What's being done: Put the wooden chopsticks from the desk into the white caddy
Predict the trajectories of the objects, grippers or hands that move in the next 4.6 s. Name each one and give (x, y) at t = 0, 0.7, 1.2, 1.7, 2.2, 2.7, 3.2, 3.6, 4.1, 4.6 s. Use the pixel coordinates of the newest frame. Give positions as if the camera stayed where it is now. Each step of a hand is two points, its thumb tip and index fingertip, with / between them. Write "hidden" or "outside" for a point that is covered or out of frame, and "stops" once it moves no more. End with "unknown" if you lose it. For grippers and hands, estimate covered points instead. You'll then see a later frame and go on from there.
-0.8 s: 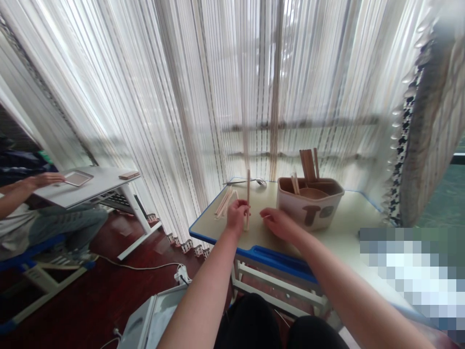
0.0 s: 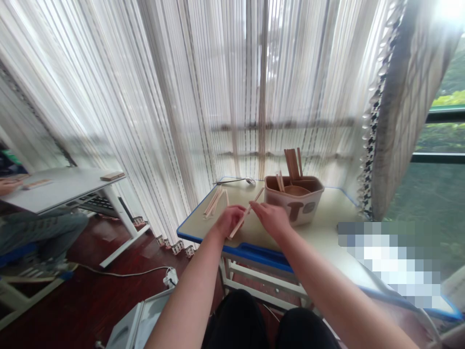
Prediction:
wrapped pair of light wooden chopsticks: (247, 212) (323, 168) (286, 178) (279, 181) (282, 181) (284, 184) hidden hidden hidden hidden
wrapped pair of light wooden chopsticks: (227, 199) (227, 199) (227, 199) (227, 199) (227, 199) (227, 199) (227, 199) (226, 199) (234, 188) (245, 186)
left hand: (243, 212)/(246, 211) (244, 202)/(245, 204) (268, 172)/(272, 170) (275, 181)/(276, 181) (278, 182)/(278, 182) (280, 186)/(282, 184) (231, 188)/(231, 186) (229, 204)/(225, 204) (231, 193)/(232, 192) (244, 193)/(245, 189)
right hand: (255, 209)/(250, 203) (307, 182)/(304, 181) (288, 187)/(284, 186) (283, 185)/(279, 185) (285, 186)/(286, 182) (295, 189)/(291, 182) (258, 213)/(253, 208) (251, 217)/(248, 219) (255, 206)/(253, 205) (265, 200)/(263, 193)

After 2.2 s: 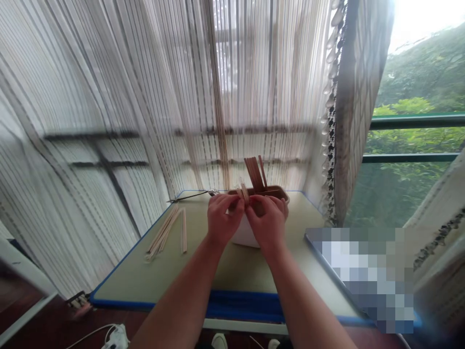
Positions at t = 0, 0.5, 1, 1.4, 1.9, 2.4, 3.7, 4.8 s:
wrapped pair of light wooden chopsticks: (184, 230) (184, 230) (182, 226) (181, 224) (189, 211) (200, 211) (268, 185) (249, 192)
left hand: (241, 201)/(242, 200) (244, 206)/(246, 203) (184, 212)/(185, 208) (186, 231)/(181, 232) (185, 218)/(188, 216) (199, 220)/(201, 214) (217, 188)/(219, 182) (249, 172)/(246, 167)
right hand: (250, 205)/(251, 198) (261, 209)/(257, 200) (218, 251)/(209, 248) (211, 252)/(208, 254) (215, 239)/(212, 235) (226, 230)/(222, 220) (263, 207)/(258, 197) (256, 203)/(253, 198)

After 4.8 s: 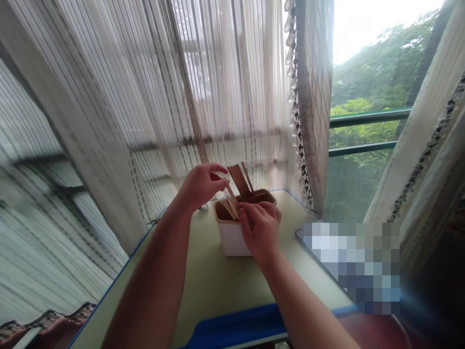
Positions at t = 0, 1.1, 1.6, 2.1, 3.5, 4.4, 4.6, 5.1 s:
wrapped pair of light wooden chopsticks: hidden hidden hidden hidden (189, 244) (219, 205) (222, 184) (234, 194)
left hand: (232, 181)/(229, 176) (234, 185)/(225, 193) (169, 214)/(164, 206) (147, 275)/(148, 270) (174, 263)/(179, 259) (163, 261)/(142, 245) (173, 256)/(165, 240) (218, 190)/(213, 181)
right hand: (243, 211)/(240, 206) (245, 210)/(241, 217) (225, 254)/(221, 244) (200, 272)/(197, 267) (204, 265)/(197, 247) (241, 224)/(238, 206) (245, 200)/(240, 193) (245, 205)/(241, 206)

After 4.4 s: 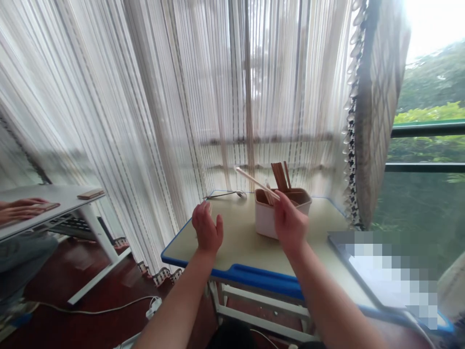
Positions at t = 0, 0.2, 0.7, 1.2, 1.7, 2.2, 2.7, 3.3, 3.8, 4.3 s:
wrapped pair of light wooden chopsticks: (263, 187) (267, 173) (274, 184) (279, 190) (276, 193) (275, 194) (276, 194) (272, 193) (273, 194) (278, 195)
left hand: (220, 216)/(211, 202) (225, 216)/(221, 205) (264, 176)/(261, 170) (286, 161)/(285, 171) (280, 172)/(273, 179) (276, 175)/(270, 179) (279, 181)/(274, 183) (269, 188)/(272, 182) (275, 187)/(276, 180) (282, 184)/(281, 179)
right hand: (277, 203)/(277, 190) (283, 187)/(280, 182) (282, 194)/(278, 195) (280, 197)/(280, 200) (278, 199)/(278, 202) (279, 200)/(278, 202) (280, 199)/(278, 202) (276, 199)/(274, 202) (278, 197)/(275, 196) (280, 195)/(277, 195)

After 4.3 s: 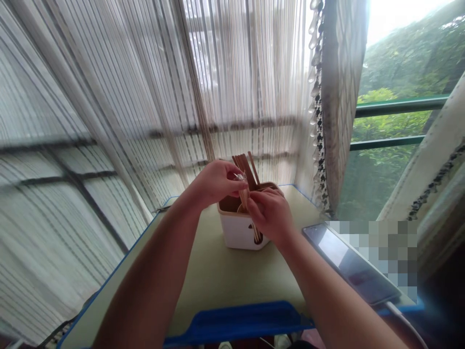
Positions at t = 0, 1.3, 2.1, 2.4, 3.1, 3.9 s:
wrapped pair of light wooden chopsticks: (246, 202) (239, 199) (237, 201) (237, 202) hidden hidden
left hand: (250, 186)/(247, 178) (222, 217)/(228, 203) (225, 212)/(229, 204) (212, 210)/(213, 203) (150, 255)/(141, 258) (135, 259)/(144, 254)
right hand: (249, 200)/(245, 200) (238, 213)/(243, 214) (239, 213)/(241, 213) (242, 209)/(242, 203) (200, 284)/(190, 273) (180, 258)/(175, 261)

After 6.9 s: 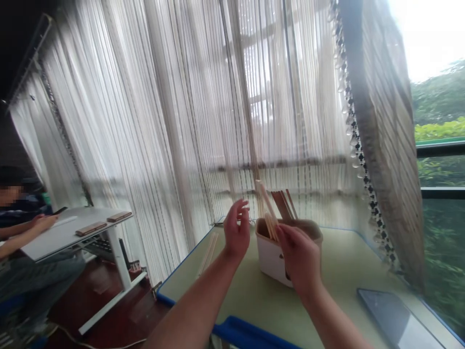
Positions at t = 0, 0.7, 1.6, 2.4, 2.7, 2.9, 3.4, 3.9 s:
wrapped pair of light wooden chopsticks: (272, 215) (288, 217) (276, 221) (271, 225) stops
left hand: (244, 212)/(243, 201) (280, 187)/(279, 185) (277, 192)/(269, 200) (277, 199)/(265, 214) (276, 205)/(265, 217) (279, 202)/(266, 217) (277, 214)/(269, 219) (272, 190)/(265, 189)
right hand: (278, 230)/(275, 227) (290, 228)/(288, 226) (283, 233)/(280, 230) (278, 235)/(275, 234) (279, 234)/(278, 225) (278, 235)/(277, 227) (279, 234)/(278, 226) (280, 236)/(280, 225)

